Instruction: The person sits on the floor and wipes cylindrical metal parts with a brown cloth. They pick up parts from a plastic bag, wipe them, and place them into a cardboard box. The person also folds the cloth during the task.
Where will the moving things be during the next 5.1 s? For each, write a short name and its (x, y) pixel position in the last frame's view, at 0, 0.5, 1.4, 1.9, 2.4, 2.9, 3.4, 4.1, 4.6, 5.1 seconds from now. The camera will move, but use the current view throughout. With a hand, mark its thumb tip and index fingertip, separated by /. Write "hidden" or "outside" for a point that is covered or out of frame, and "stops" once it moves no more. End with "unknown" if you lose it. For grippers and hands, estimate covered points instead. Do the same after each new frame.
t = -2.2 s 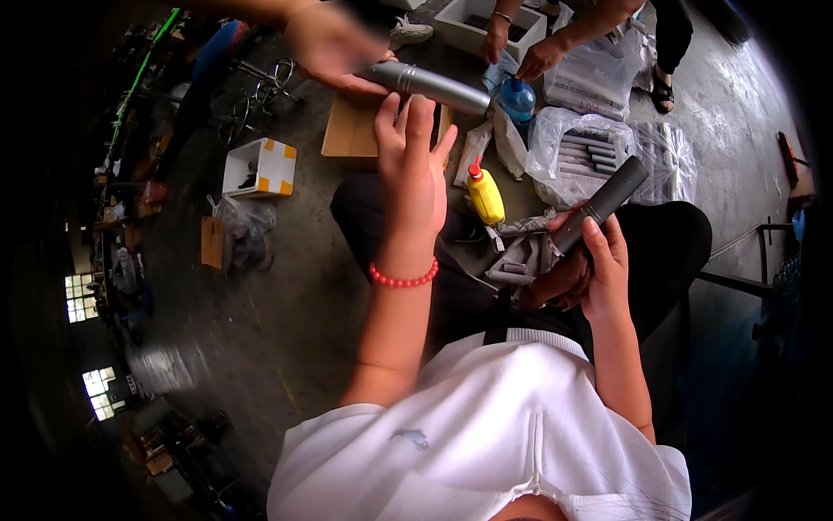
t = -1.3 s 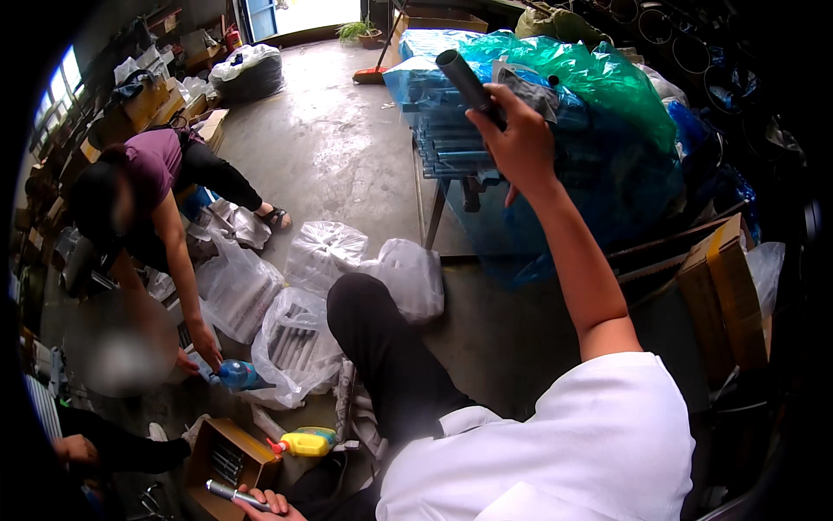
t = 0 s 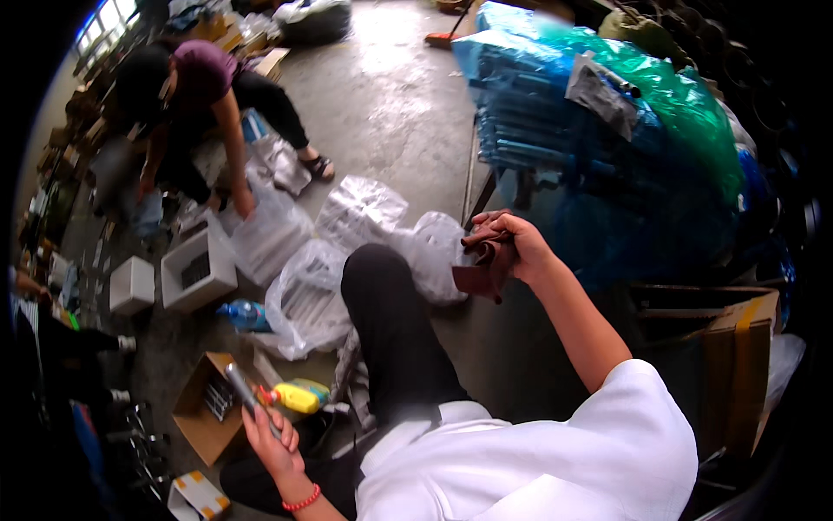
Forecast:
brown cloth: (484, 263) (269, 415) (286, 434) (296, 434) (328, 421) (282, 407) (283, 425) (279, 366) (301, 420) (337, 390)
grey metal cylinder: (251, 399) (266, 384) (227, 440) (221, 449) (276, 403) (273, 388) (271, 372) (310, 423) (271, 404) (306, 422)
left hand: (256, 412)/(256, 398) (307, 425)/(281, 417) (262, 431)/(267, 447) (258, 440)/(256, 448) (307, 423)/(299, 417) (321, 426)/(307, 418) (321, 438)/(312, 428) (330, 445)/(332, 437) (275, 434)/(254, 410) (304, 452)/(288, 449)
right hand: (497, 222)/(483, 217) (256, 430)/(242, 377) (280, 430)/(276, 421) (292, 405)/(292, 406) (301, 407)/(292, 424) (264, 405)/(265, 400) (263, 425)/(268, 418) (251, 340)/(257, 355) (286, 415)/(294, 420) (310, 356)/(304, 365)

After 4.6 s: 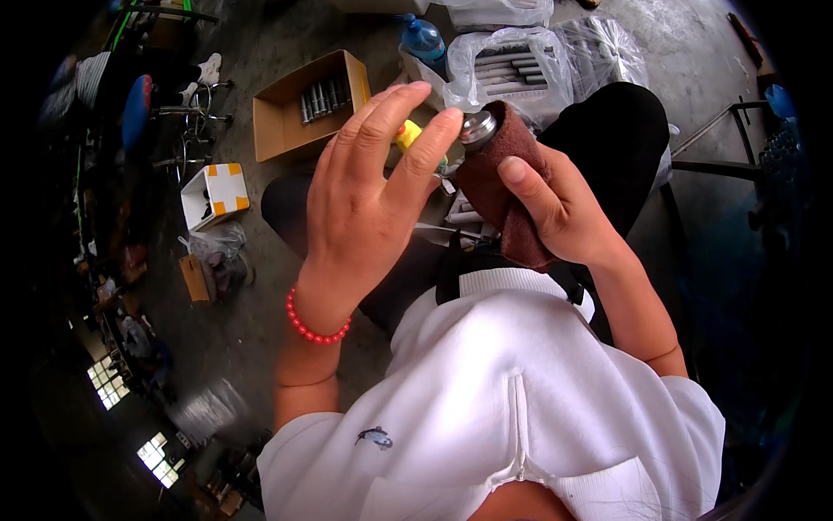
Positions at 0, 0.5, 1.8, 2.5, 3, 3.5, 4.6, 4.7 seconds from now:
brown cloth: (508, 182) (543, 179) (540, 60) (494, 44) (558, 20) (631, 45) (597, 56) (596, 53)
grey metal cylinder: (479, 130) (480, 186) (245, 107) (319, 102) hidden hidden hidden hidden
left hand: (430, 173)/(451, 118) (441, 220)/(420, 202) (255, 122)/(269, 131) (335, 112)/(326, 114) (376, 60)/(381, 61) (521, 81)/(522, 69) (476, 94)/(467, 94) (477, 96)/(468, 95)
right hand: (503, 160)/(482, 174) (552, 118)/(522, 121) (525, 39)/(505, 31) (497, 50)/(476, 19) outside (650, 29)/(633, 21) (621, 37)/(595, 18) (623, 36)/(595, 17)

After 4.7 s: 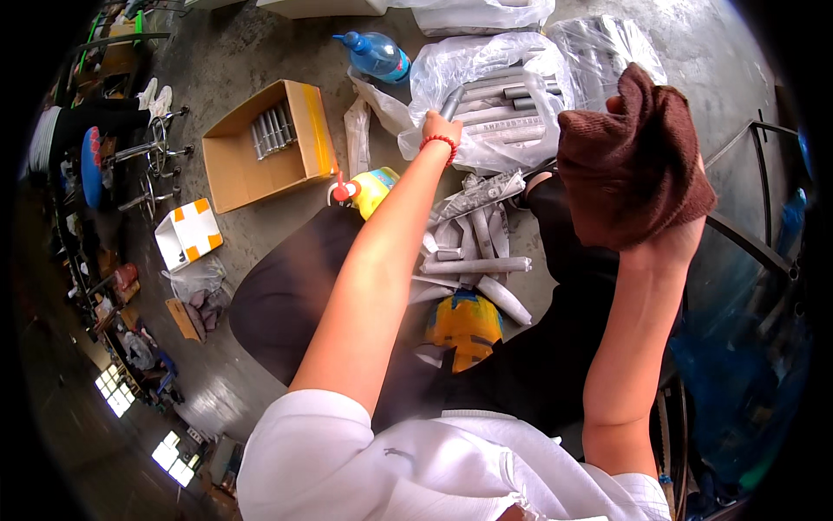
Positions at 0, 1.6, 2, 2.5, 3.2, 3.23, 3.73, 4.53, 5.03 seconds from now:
brown cloth: (634, 163) (443, 482) (487, 446) outside outside outside outside (395, 520) (439, 491)
grey metal cylinder: (449, 106) (361, 503) (359, 459) (400, 518) (472, 505) outside (397, 516) outside (440, 509)
left hand: (452, 122)/(441, 120) (367, 520)/(325, 508) (391, 490)/(379, 460) (398, 508)/(424, 496) (429, 484)/(407, 468) (424, 494)/(410, 475) (392, 508)/(406, 495) (422, 513)/(376, 506) outside/(312, 489)
right hand: (688, 139)/(649, 87) (419, 483)/(404, 449) (551, 475)/(487, 426) outside/(387, 512) outside/(367, 514) outside/(374, 517) outside/(393, 498) outside/(353, 485) outside/(445, 502)

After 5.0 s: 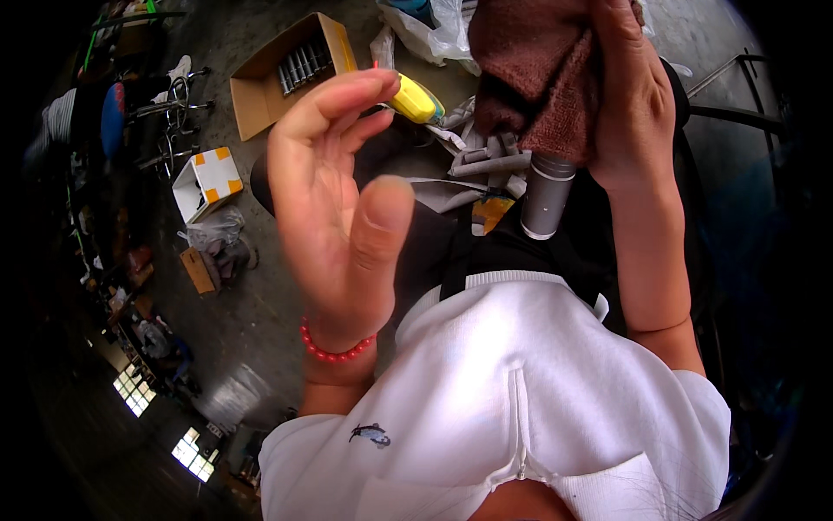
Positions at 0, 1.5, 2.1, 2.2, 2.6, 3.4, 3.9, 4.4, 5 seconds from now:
brown cloth: (540, 76) (547, 167) (521, 158) (576, 271) (555, 172) (548, 216) (579, 172) (588, 161) (564, 146)
grey metal cylinder: (549, 189) (448, 141) (483, 189) (533, 239) (450, 141) (439, 74) (427, 73) (435, 102) (431, 57)
left hand: (430, 181)/(375, 78) (285, 27)/(321, 71) (452, 38)/(465, 57) (477, 26)/(514, 34) (305, 4)/outside (492, 149)/(484, 63) (394, 137)/(470, 93) (391, 116)/(471, 86) (445, 131)/(414, 79)
right hand: outside (544, 114)/(510, 99) (465, 231)/(470, 204) (507, 262)/(473, 246) (542, 130)/(517, 132) (545, 159)/(515, 148) (597, 109)/(565, 113) (596, 113)/(573, 108) (567, 100)/(550, 95)

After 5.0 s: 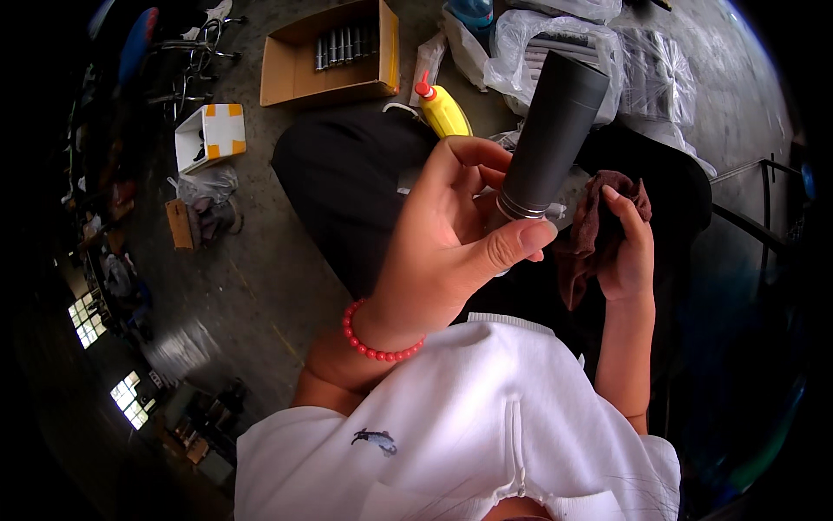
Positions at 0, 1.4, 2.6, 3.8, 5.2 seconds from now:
brown cloth: (596, 232) (574, 65) (650, 112) (731, 192) (622, 356)
grey metal cylinder: (547, 146) (360, 39) hidden hidden hidden
grey metal cylinder: hidden hidden hidden (640, 264) (568, 336)
left hand: (541, 234)/(514, 151) (366, 44)/(366, 38) (564, 73)/(564, 57) (569, 297)/(565, 301) (559, 358)/(553, 357)
right hand: (615, 193)/(600, 180) (618, 41)/(603, 36) (654, 142)/(648, 93) (746, 155)/(723, 175) (605, 318)/(638, 268)

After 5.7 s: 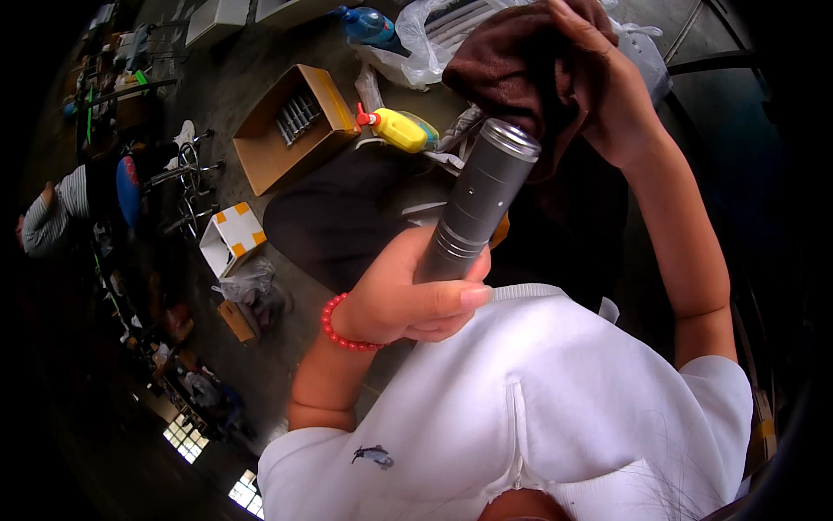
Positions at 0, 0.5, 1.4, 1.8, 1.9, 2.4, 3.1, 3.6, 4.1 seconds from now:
brown cloth: (531, 76) (459, 163) (413, 178) (506, 61) (561, 43) (528, 99) (547, 97) (543, 106) (499, 225)
grey metal cylinder: (474, 212) (468, 211) (486, 161) (492, 202) (503, 226) (499, 209) (499, 215) (493, 202) (481, 196)
left hand: (475, 292)/(457, 284) (477, 237)/(468, 211) (473, 245)/(490, 278) (513, 245)/(490, 215) (512, 304)/(526, 262) (500, 301)/(478, 210) (431, 308)/(429, 219) (398, 272)/(465, 325) (462, 280)/(498, 287)
right hand: (550, 20)/(508, 36) (482, 161)/(499, 154) (482, 193)/(415, 117) (496, 29)/(464, 35) outside (557, 44)/(511, 46) (585, 56)/(541, 33) (578, 26)/(528, 16) (441, 239)/(420, 157)

